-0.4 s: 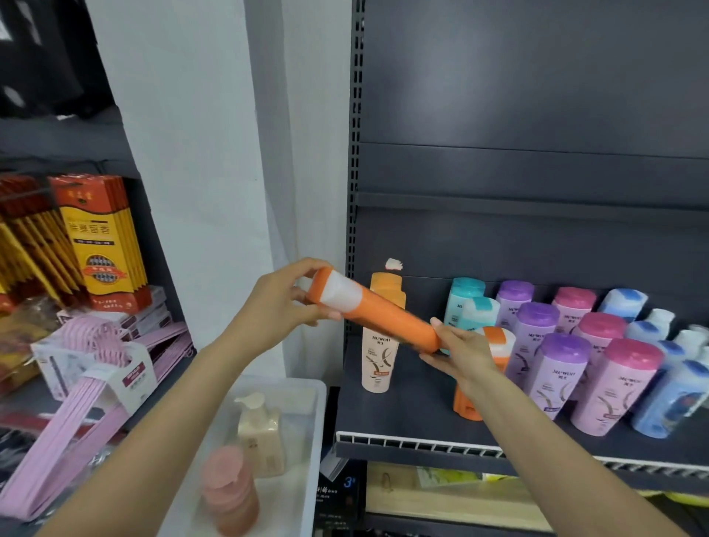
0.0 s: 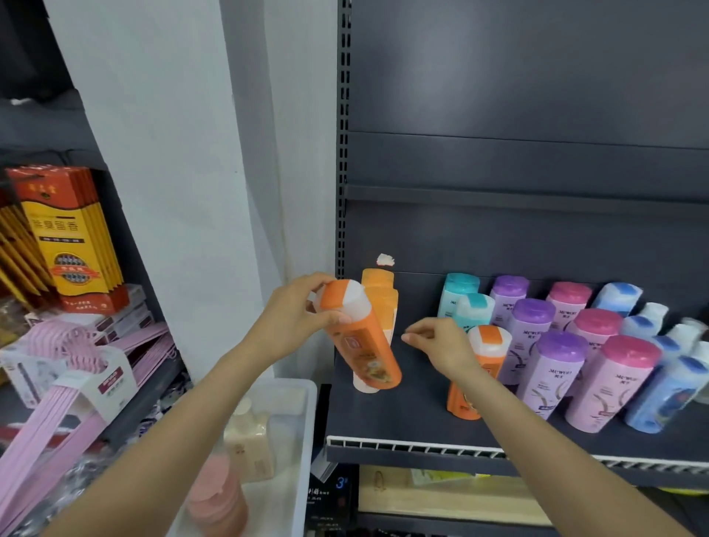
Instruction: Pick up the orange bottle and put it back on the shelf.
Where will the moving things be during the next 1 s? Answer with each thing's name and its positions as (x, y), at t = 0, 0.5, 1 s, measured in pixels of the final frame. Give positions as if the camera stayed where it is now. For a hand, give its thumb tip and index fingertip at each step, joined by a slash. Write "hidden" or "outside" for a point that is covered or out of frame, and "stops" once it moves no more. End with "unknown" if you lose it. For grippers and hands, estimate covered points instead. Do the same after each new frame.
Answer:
orange bottle with white and orange cap: (360, 335) (367, 361) (373, 367)
left hand: (348, 314)/(343, 284) (371, 343)/(368, 317) (378, 351)/(370, 330)
right hand: (403, 334)/(403, 332) (383, 318)/(377, 304) (382, 317)/(377, 307)

